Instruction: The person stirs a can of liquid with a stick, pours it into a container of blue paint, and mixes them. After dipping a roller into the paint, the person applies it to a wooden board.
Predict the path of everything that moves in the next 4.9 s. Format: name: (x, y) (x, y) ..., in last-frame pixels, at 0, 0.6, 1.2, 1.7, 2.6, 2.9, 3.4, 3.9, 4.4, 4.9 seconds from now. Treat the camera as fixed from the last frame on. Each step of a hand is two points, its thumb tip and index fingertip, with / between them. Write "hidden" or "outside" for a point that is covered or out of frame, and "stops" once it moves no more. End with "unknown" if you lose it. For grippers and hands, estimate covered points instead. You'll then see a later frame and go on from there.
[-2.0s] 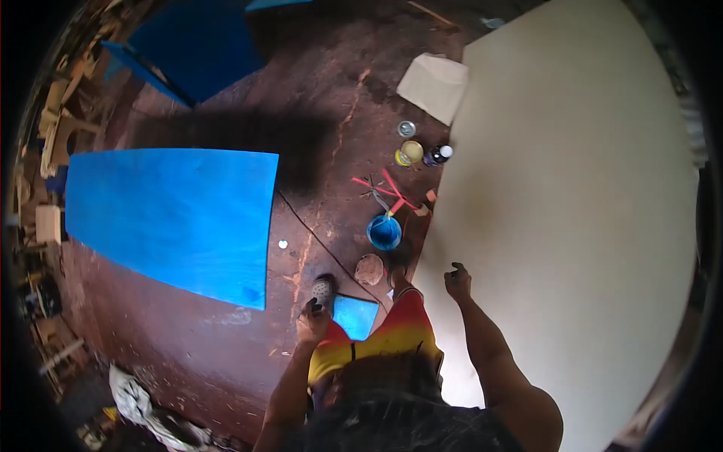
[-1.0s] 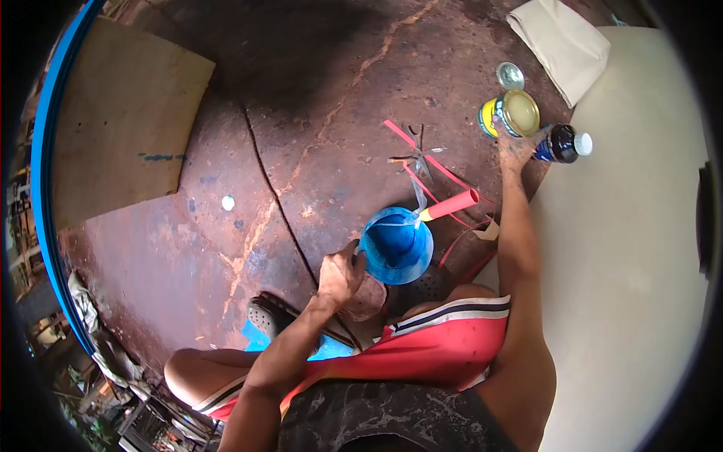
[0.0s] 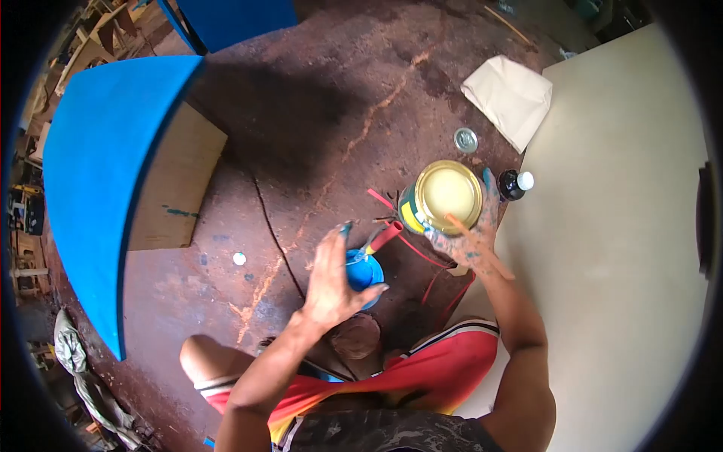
yellow and green metal can: (443, 199) (121, 390) (152, 375) (177, 375) (177, 376) (166, 408) (162, 419) outside outside outside
wooden stirring stick: (477, 244) (281, 380) (228, 410) (262, 391) (259, 353) (270, 364) (273, 357) (288, 341) (301, 334) (296, 340)
left hand: (378, 289)/(345, 226) (296, 326)/(239, 255) (292, 334)/(236, 272) (310, 335)/(265, 273) (318, 337)/(292, 276) (317, 337)/(281, 280) (316, 336)/(282, 281) (315, 335)/(287, 282) (317, 327)/(282, 275) (320, 332)/(288, 277)
right hand: (431, 231)/(454, 189) (272, 338)/(314, 257) (255, 358)/(268, 340) (292, 350)/(306, 347) (285, 326)/(298, 326) (290, 329)/(302, 325) (290, 327)/(299, 321) (301, 325)/(306, 318) (297, 313)/(307, 301) (302, 323)/(313, 316)

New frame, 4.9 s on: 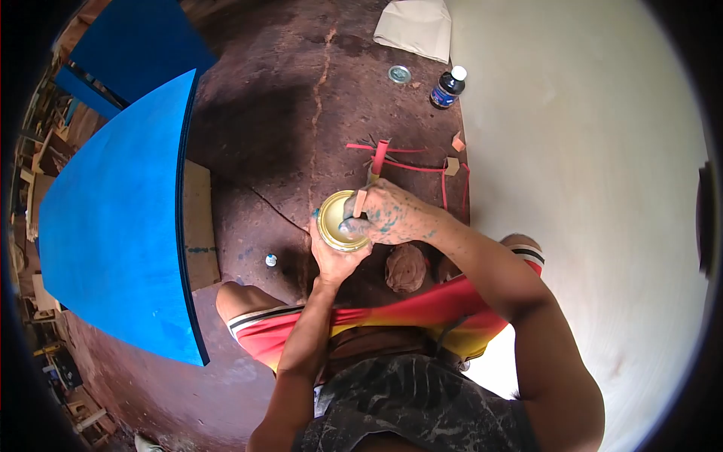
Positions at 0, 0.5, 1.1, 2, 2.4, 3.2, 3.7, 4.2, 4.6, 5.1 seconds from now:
yellow and green metal can: (342, 221) (351, 221) (349, 220) (353, 220) (351, 220) (352, 219) stops
wooden stirring stick: (358, 208) (353, 200) (361, 204) (369, 205) (361, 207) (364, 211) (370, 199) (361, 202) (365, 197) (375, 215)
right hand: (355, 222)/(360, 212) (356, 220)/(356, 213) (361, 216)/(367, 212) (369, 212)/(373, 206) (361, 222)/(361, 214) (361, 219)/(368, 213) (364, 214)/(369, 207) (358, 217)/(362, 210) (360, 214)/(364, 209) (374, 224)/(373, 219)

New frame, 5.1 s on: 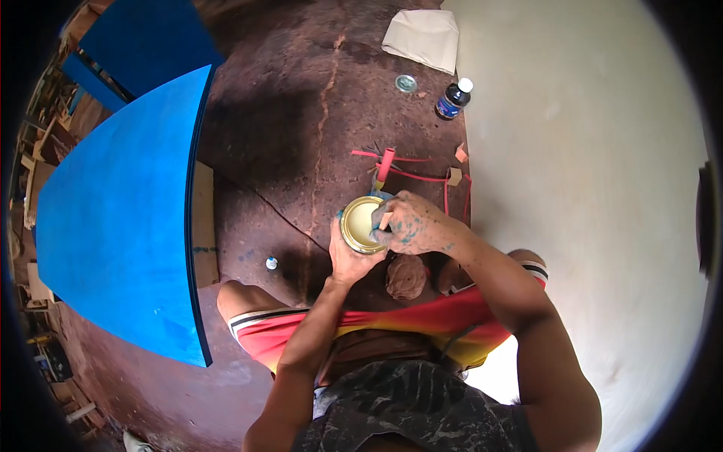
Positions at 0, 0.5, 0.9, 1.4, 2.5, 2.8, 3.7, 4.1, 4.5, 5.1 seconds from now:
wooden stirring stick: (384, 223) (376, 206) (385, 213) (377, 207) (374, 222) (382, 216) (382, 219) (394, 198) (388, 199) (390, 193)
right hand: (382, 232)/(382, 226) (371, 222)/(375, 217) (378, 222)/(383, 216) (374, 223)/(377, 217) (376, 231)/(381, 226) (381, 231)/(384, 223) (378, 228)/(386, 224) (389, 209)/(399, 205) (388, 208)/(397, 205) (388, 202)/(396, 198)

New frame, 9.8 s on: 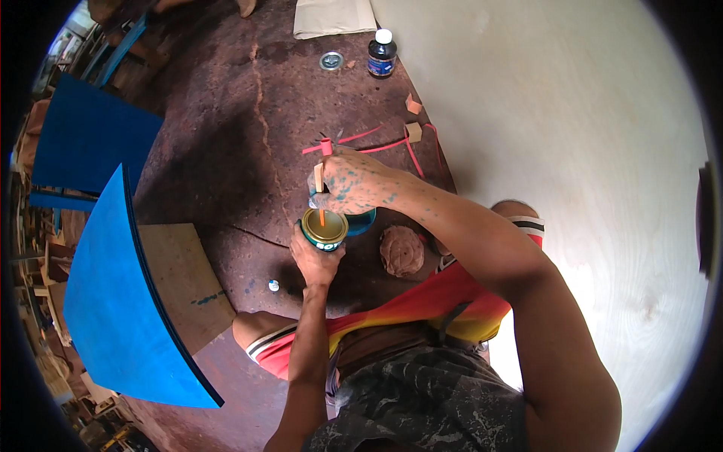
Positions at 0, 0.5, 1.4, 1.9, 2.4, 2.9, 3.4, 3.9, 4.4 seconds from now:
yellow and green metal can: (324, 228) (326, 219) (402, 156) stops
wooden stirring stick: (320, 194) (326, 192) (409, 132) (418, 132) stops
round blue paint container: (359, 220) (359, 220) (359, 220) (359, 220) (359, 213) (358, 211) (339, 200) (183, 300) hidden
red-handled paint roller: (327, 148) (327, 148) (327, 148) (327, 148) (327, 148) (299, 172) (230, 138) hidden hidden
left hand: (341, 246)/(303, 220) (353, 232)/(306, 211) (417, 165)/(381, 145) (410, 239)/(396, 225) (321, 224)/(327, 224) (337, 221)/(331, 220) (301, 224)/(292, 209) unknown
right hand: (320, 200)/(330, 195) (324, 200)/(330, 191) (482, 52)/(491, 43) (353, 156)/(343, 145) (371, 211)/(365, 206) (373, 202)/(363, 194) (353, 183)/(345, 166) unknown

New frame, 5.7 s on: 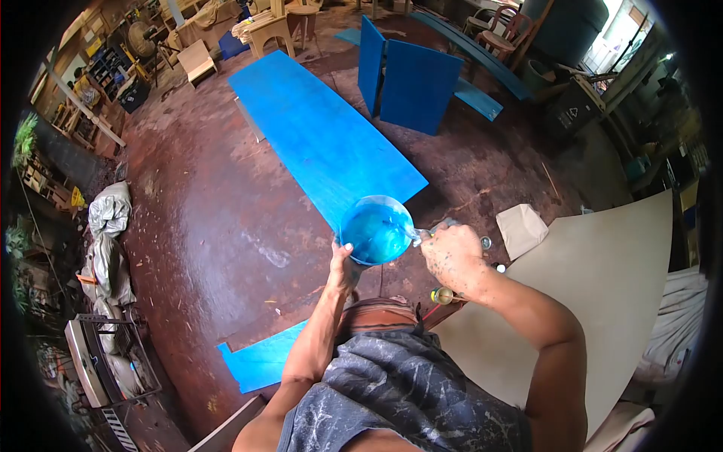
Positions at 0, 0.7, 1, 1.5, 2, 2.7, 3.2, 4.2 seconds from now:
round blue paint container: (376, 231) (379, 235) (357, 232) (311, 227) (290, 221) (273, 216) (269, 215) (264, 207)
red-handled paint roller: (419, 236) (416, 238) (404, 230) (350, 229) (318, 227) (317, 247) (307, 250) (302, 248)
left hand: (349, 246)/(349, 224) (352, 252)/(355, 228) (329, 249)/(333, 226) (284, 239)/(296, 219) (265, 234)/(274, 217) (247, 232)/(259, 211) (241, 231)/(254, 210) (236, 223)/(245, 203)
right hand: (434, 252)/(433, 241) (430, 251)/(426, 239) (420, 250)/(418, 237) (363, 256)/(367, 235) (331, 249)/(330, 232) (332, 274)/(329, 247) (306, 271)/(314, 266) (313, 271)/(316, 256)

